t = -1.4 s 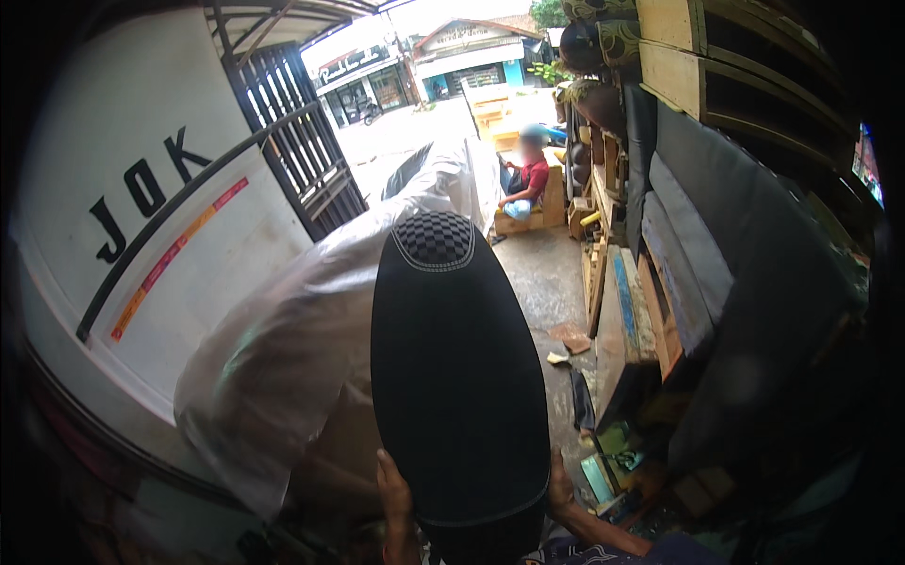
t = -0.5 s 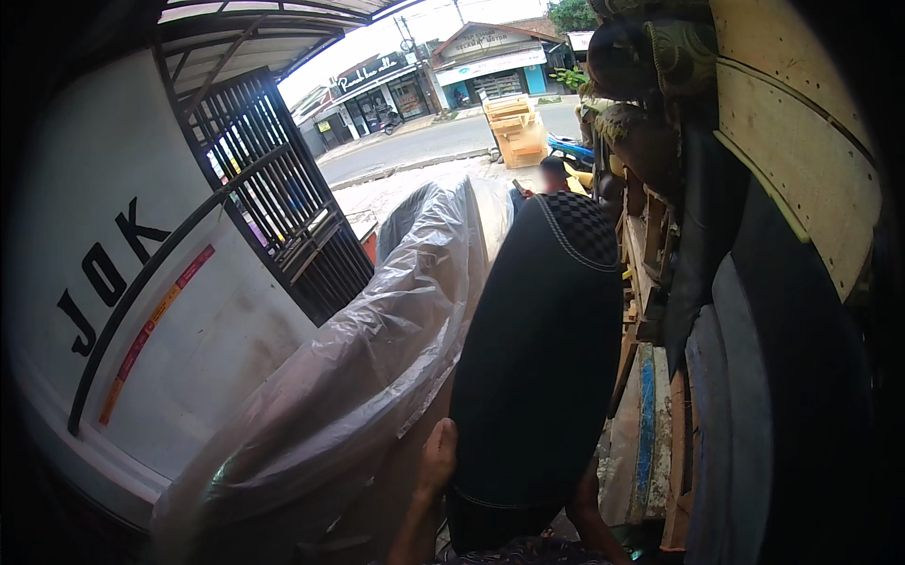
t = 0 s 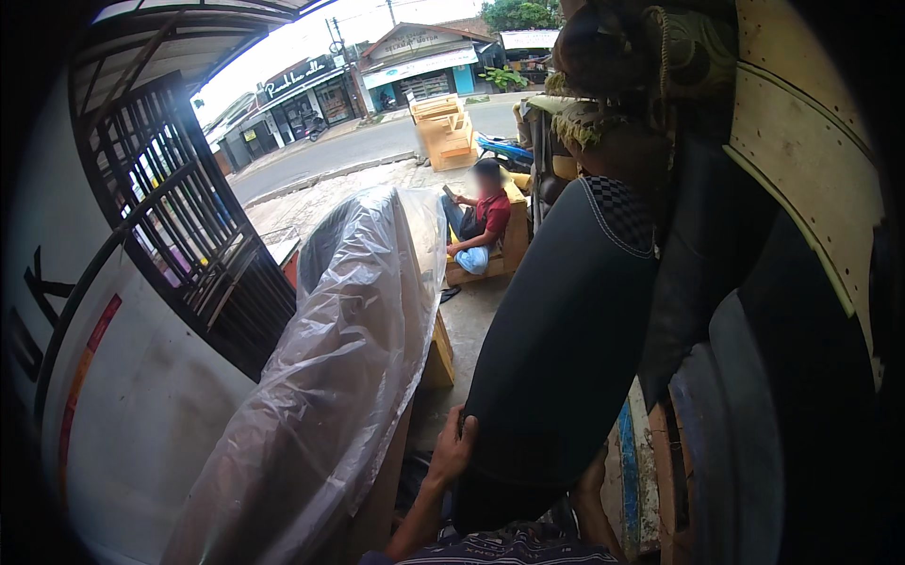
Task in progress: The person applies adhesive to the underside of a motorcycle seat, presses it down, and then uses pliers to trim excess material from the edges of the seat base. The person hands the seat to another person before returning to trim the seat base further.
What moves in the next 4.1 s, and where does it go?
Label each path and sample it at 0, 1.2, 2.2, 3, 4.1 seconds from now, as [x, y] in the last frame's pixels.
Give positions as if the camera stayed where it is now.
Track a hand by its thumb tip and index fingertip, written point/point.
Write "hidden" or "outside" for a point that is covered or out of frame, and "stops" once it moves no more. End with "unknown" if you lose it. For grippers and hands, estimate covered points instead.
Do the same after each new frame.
black upholstered motorcycle seat: [559, 353] [514, 357] [477, 269] [433, 244] [403, 205]
left hand: [469, 417]/[469, 405] [477, 321]/[486, 326] [453, 234]/[456, 241] [411, 223]/[416, 228] [378, 222]/[377, 227]
right hand: [607, 439]/[584, 431] [522, 312]/[522, 322] [488, 231]/[485, 241] [446, 207]/[446, 220] [403, 181]/[407, 183]

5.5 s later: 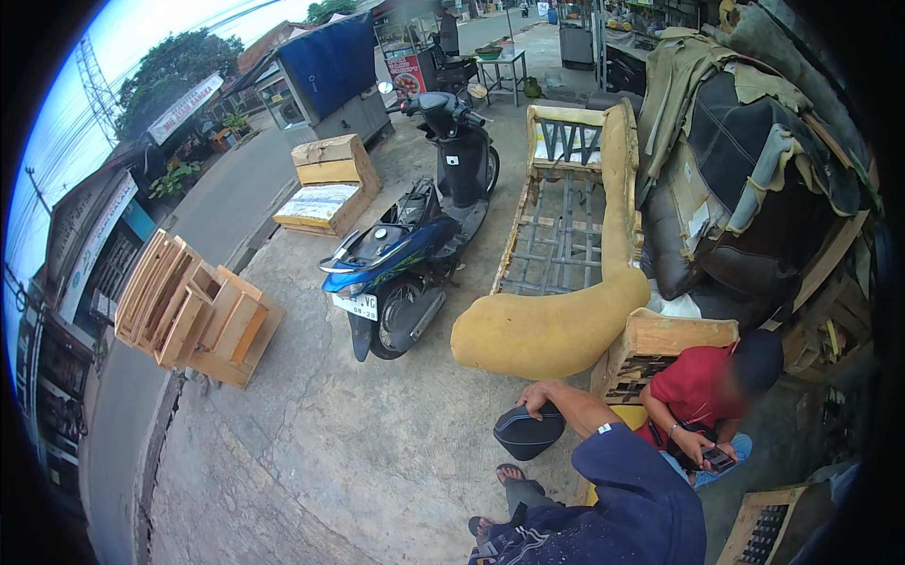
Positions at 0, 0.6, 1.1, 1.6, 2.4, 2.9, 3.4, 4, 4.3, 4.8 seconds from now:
black upholstered motorcycle seat: [527, 431] [523, 416] [522, 413] [522, 413] [522, 413] [522, 413] hidden hidden hidden hidden
left hand: [415, 564]/[422, 564] [426, 514]/[428, 517] [410, 524]/[407, 521] [416, 542]/[417, 542] outside/[565, 561] outside [713, 495]/[708, 499] [760, 418]/[753, 421] [795, 347]/[788, 351] [814, 403]/[809, 404]
right hand: [544, 417]/[518, 416] [516, 389]/[514, 364] [518, 481]/[525, 481] outside outside outside [730, 557]/[729, 555] [759, 510]/[755, 512] [788, 466]/[783, 467] [794, 470]/[792, 471]

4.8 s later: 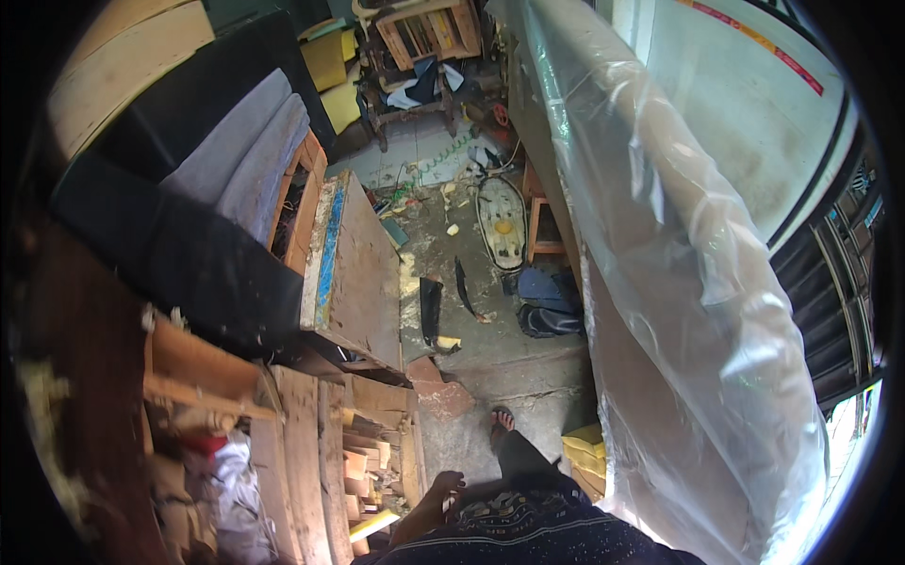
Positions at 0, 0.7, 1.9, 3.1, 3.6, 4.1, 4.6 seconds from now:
left hand: [461, 472]/[461, 473] [405, 344]/[403, 355] [407, 204]/[411, 211] [443, 116]/[448, 115] [503, 190]/[505, 190] [489, 229]/[496, 231] [481, 233]/[480, 229]
right hand: [570, 496]/[571, 497] [527, 327]/[525, 328] [531, 218]/[528, 221] [451, 152]/[453, 158] [405, 187]/[404, 191] [401, 220]/[400, 227] [398, 205]/[398, 210]

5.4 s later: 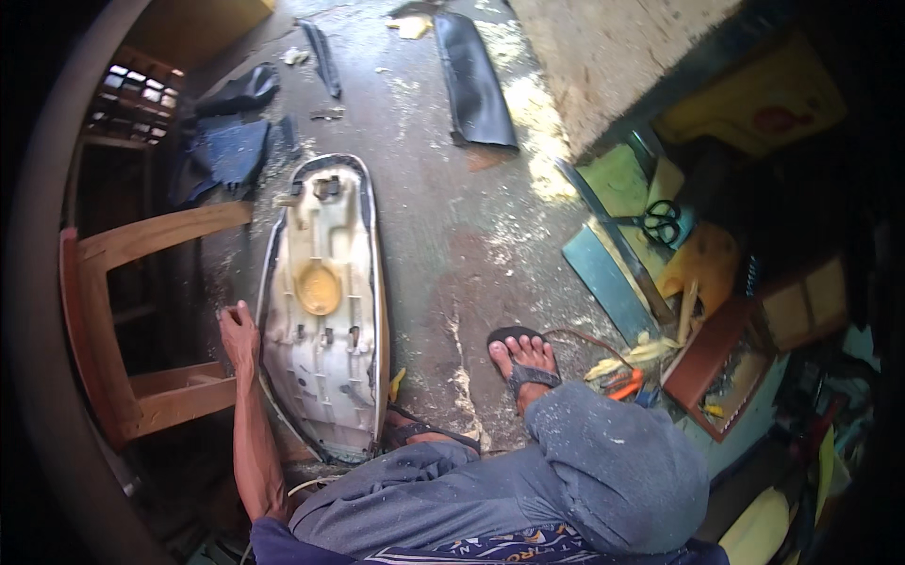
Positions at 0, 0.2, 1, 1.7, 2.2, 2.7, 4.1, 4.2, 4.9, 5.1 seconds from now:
white plastic motorcycle seat base: [325, 308] [325, 308] [340, 314] [345, 284] [353, 289] [357, 287] [392, 278] [383, 280] [348, 296] [353, 299]
orange-handled pliers: [626, 384] [626, 384] [626, 384] [608, 389] [616, 386] [622, 388] [693, 85] [718, 79] [429, 336] [431, 334]
left hand: [243, 302]/[242, 311] [255, 314]/[262, 321] [270, 334]/[262, 317] [259, 303]/[255, 288] [274, 303]/[260, 288] [300, 301]/[275, 284] [341, 301]/[300, 249] [327, 301]/[291, 246] [288, 322]/[266, 270] [294, 327]/[267, 279]
right hand: [531, 401]/[524, 353] [510, 370]/[504, 340] [517, 352]/[534, 338] [625, 388]/[643, 374] [604, 397]/[624, 383] [503, 352]/[517, 329] [638, 110]/[615, 109] [658, 128]/[641, 114] [475, 331]/[478, 317] [465, 345]/[479, 323]

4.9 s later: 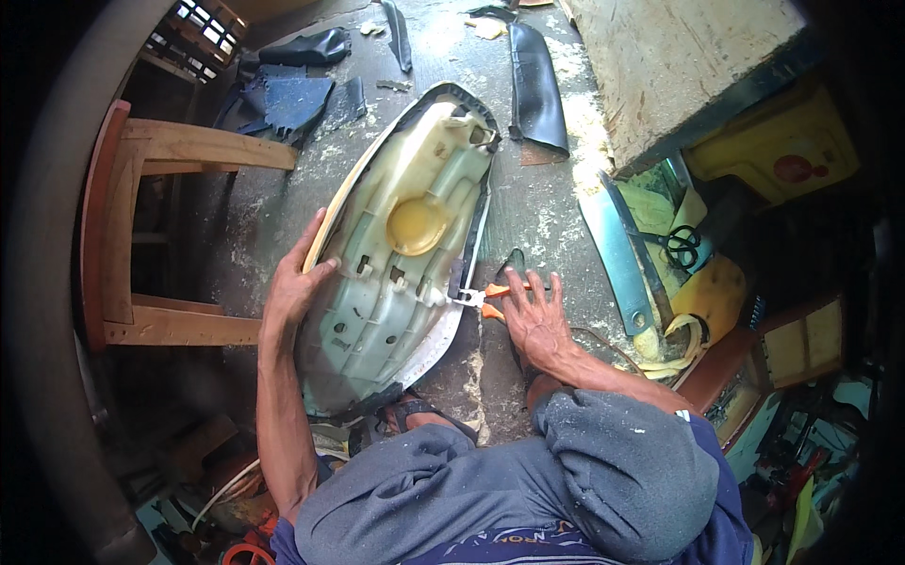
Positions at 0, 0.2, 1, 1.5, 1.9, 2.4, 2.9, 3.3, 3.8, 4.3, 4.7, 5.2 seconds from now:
white plastic motorcycle seat base: [400, 254] [406, 257] [417, 264] [405, 256] stops
orange-handled pliers: [488, 298] [494, 295] [506, 328] [504, 282] [503, 264] [505, 288] [502, 281] [501, 279] [502, 271] [499, 271] stops
left hand: [333, 266]/[322, 210] [339, 273]/[324, 217] [359, 272]/[340, 224] [339, 257]/[325, 215] [340, 269]/[328, 224] [340, 264]/[323, 224] [341, 265]/[323, 224] [345, 271]/[325, 228] [336, 268]/[319, 227] stops
right hand: [510, 317]/[513, 305] [499, 328]/[513, 311] [517, 331]/[511, 334] [509, 299]/[514, 286] [501, 279]/[510, 288] [516, 283]/[502, 302] [500, 286]/[495, 307] [497, 299]/[514, 295] [497, 272]/[493, 290] [491, 287]/[497, 292] [501, 261]/[484, 285] [486, 276]/[486, 289]

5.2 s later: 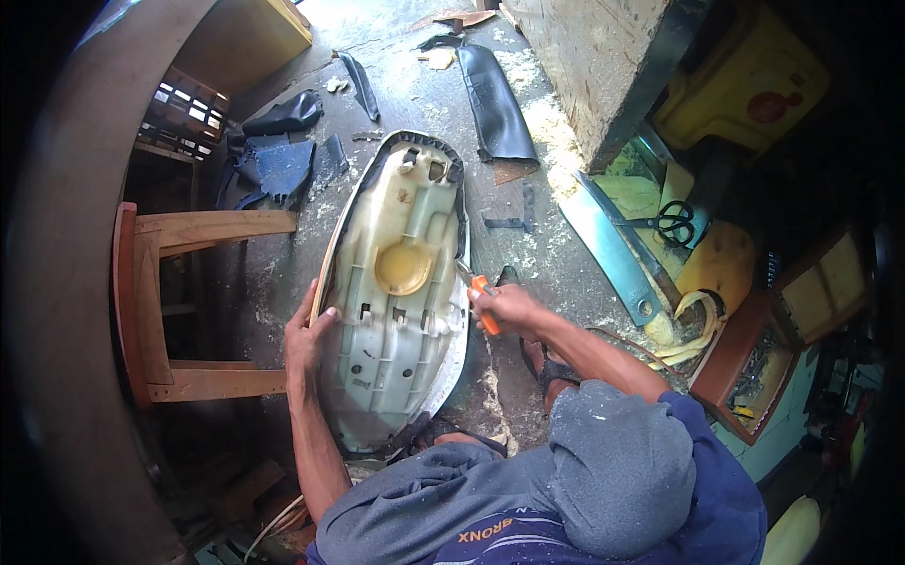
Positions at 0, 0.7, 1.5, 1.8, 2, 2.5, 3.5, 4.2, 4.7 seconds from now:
orange-handled pliers: [478, 290] [478, 287] [480, 293] [482, 274] [487, 276] [485, 269] [481, 252] [473, 248] [474, 244]
right hand: [477, 295]/[482, 307] [478, 307]/[484, 306] [481, 293]/[481, 309] [482, 290]/[491, 292] [488, 292]/[496, 284] [485, 289]/[496, 275] [481, 254]/[481, 267] [481, 237]/[472, 257] [481, 260]/[490, 261]

